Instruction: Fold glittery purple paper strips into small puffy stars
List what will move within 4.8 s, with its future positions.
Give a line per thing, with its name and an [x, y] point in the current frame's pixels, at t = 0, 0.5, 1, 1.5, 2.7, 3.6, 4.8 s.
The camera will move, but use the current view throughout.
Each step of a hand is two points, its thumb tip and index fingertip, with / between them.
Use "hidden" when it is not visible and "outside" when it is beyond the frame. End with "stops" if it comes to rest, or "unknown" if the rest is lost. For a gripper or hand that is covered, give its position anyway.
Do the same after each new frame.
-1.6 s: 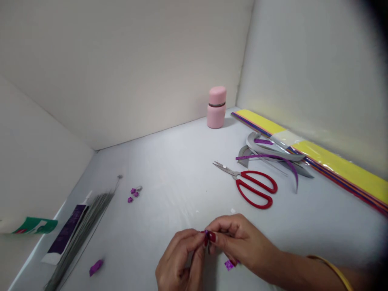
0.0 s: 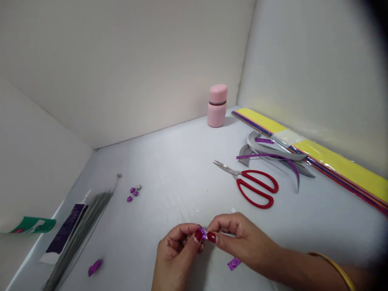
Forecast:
left hand: [205, 232]/[201, 230] [199, 240]/[209, 234] [203, 236]/[205, 224] [205, 230]/[207, 232] [206, 233]/[205, 232] [200, 240]/[211, 237] [203, 228]/[206, 231]
right hand: [204, 236]/[205, 245] [205, 230]/[207, 239] [207, 230]/[205, 240] [204, 231]/[211, 243] [205, 232]/[213, 244] [204, 233]/[212, 243] [206, 232]/[217, 256]

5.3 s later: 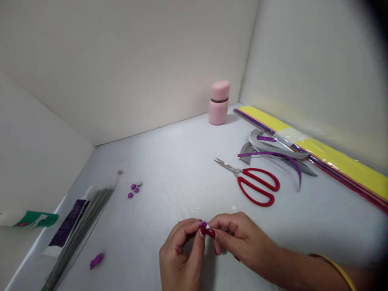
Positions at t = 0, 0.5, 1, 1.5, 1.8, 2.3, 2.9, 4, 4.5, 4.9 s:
glittery purple folded paper strip: [204, 225] [207, 224] [205, 229] [205, 230] [205, 231] [205, 228] [206, 224] [207, 226] [211, 251] [206, 225]
left hand: [202, 229]/[206, 228] [202, 233]/[208, 224] [204, 226]/[205, 233] [205, 227]/[205, 230] [206, 229]/[205, 228] [204, 229]/[206, 226] [201, 238]/[214, 230] [208, 230]/[211, 229] [208, 245]/[207, 245] [206, 227]/[210, 231]
right hand: [207, 232]/[216, 251] [207, 226]/[217, 251] [207, 233]/[214, 249] [209, 230]/[212, 242] [208, 231]/[212, 242] [206, 232]/[209, 237] [206, 222]/[209, 233] [207, 229]/[212, 241] [208, 245]/[217, 256] [205, 226]/[208, 236]

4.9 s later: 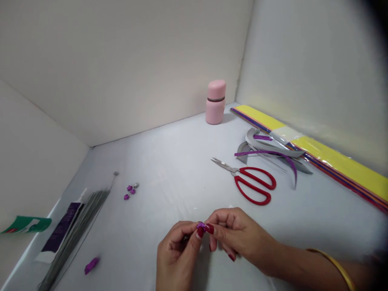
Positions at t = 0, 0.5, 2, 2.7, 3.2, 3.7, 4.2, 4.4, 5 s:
left hand: [203, 227]/[207, 231] [201, 227]/[203, 229] [203, 229]/[207, 228] [205, 232]/[207, 230] [201, 225]/[202, 231] [198, 237]/[206, 232] [199, 235]/[208, 226] [199, 229]/[202, 220] [199, 232]/[206, 231]

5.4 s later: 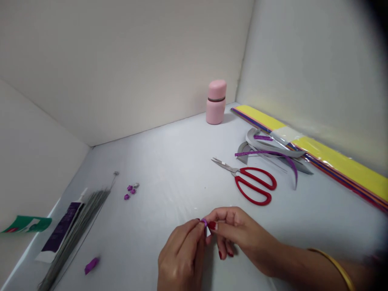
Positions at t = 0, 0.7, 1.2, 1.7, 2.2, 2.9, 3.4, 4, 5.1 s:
glittery purple folded paper strip: [204, 221] [204, 228] [203, 230] [203, 230] [204, 230] [203, 232] [204, 231] [205, 231] [202, 232]
left hand: [197, 236]/[205, 225] [201, 232]/[202, 226] [204, 228]/[202, 232] [203, 226]/[203, 229] [202, 226]/[205, 228] [205, 237]/[206, 226] [204, 235]/[206, 226] [202, 238]/[213, 227] [199, 225]/[205, 233]
right hand: [208, 226]/[204, 234] [205, 238]/[203, 241] [203, 231]/[208, 234] [202, 232]/[209, 239] [204, 232]/[208, 240] [203, 230]/[209, 238] [204, 231]/[211, 239] [204, 226]/[209, 241] [203, 236]/[207, 242]

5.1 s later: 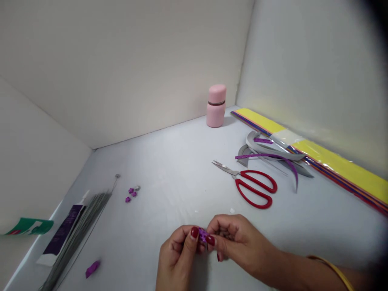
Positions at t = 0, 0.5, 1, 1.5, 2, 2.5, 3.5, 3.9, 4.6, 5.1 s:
left hand: [200, 229]/[206, 237] [207, 234]/[207, 229] [201, 228]/[200, 225] [204, 233]/[205, 230] [205, 234]/[207, 232] [205, 233]/[207, 231] [204, 233]/[206, 230] [205, 233]/[205, 229] [204, 231]/[203, 228] [210, 239]/[208, 231]
right hand: [204, 239]/[208, 246] [205, 236]/[204, 236] [208, 227]/[209, 231] [210, 235]/[214, 241] [210, 239]/[212, 242] [206, 242]/[211, 240] [204, 237]/[211, 230] [204, 238]/[212, 235] [204, 234]/[208, 234] [204, 236]/[211, 236]

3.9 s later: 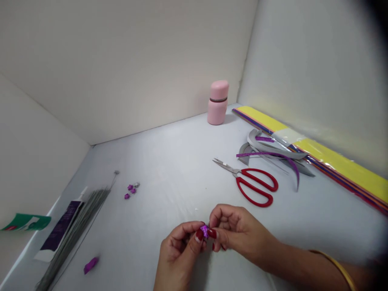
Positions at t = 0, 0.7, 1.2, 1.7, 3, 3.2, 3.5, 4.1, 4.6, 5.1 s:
glittery purple folded paper strip: [205, 231] [203, 230] [206, 232] [207, 234] [207, 234] [206, 234] [209, 237] [212, 241] [208, 237] [209, 237]
left hand: [206, 231]/[205, 227] [205, 229]/[204, 226] [211, 237]/[208, 228] [206, 239]/[210, 235] [212, 239]/[207, 232] [210, 237]/[205, 230] [213, 241]/[209, 234] [215, 244]/[214, 239] [212, 242]/[211, 235] [212, 242]/[208, 234]
right hand: [205, 235]/[212, 233] [205, 231]/[208, 231] [205, 233]/[211, 233] [206, 232]/[212, 231] [210, 234]/[214, 231] [209, 238]/[213, 234] [213, 236]/[217, 237] [213, 243]/[218, 242] [211, 242]/[214, 235] [212, 239]/[216, 237]

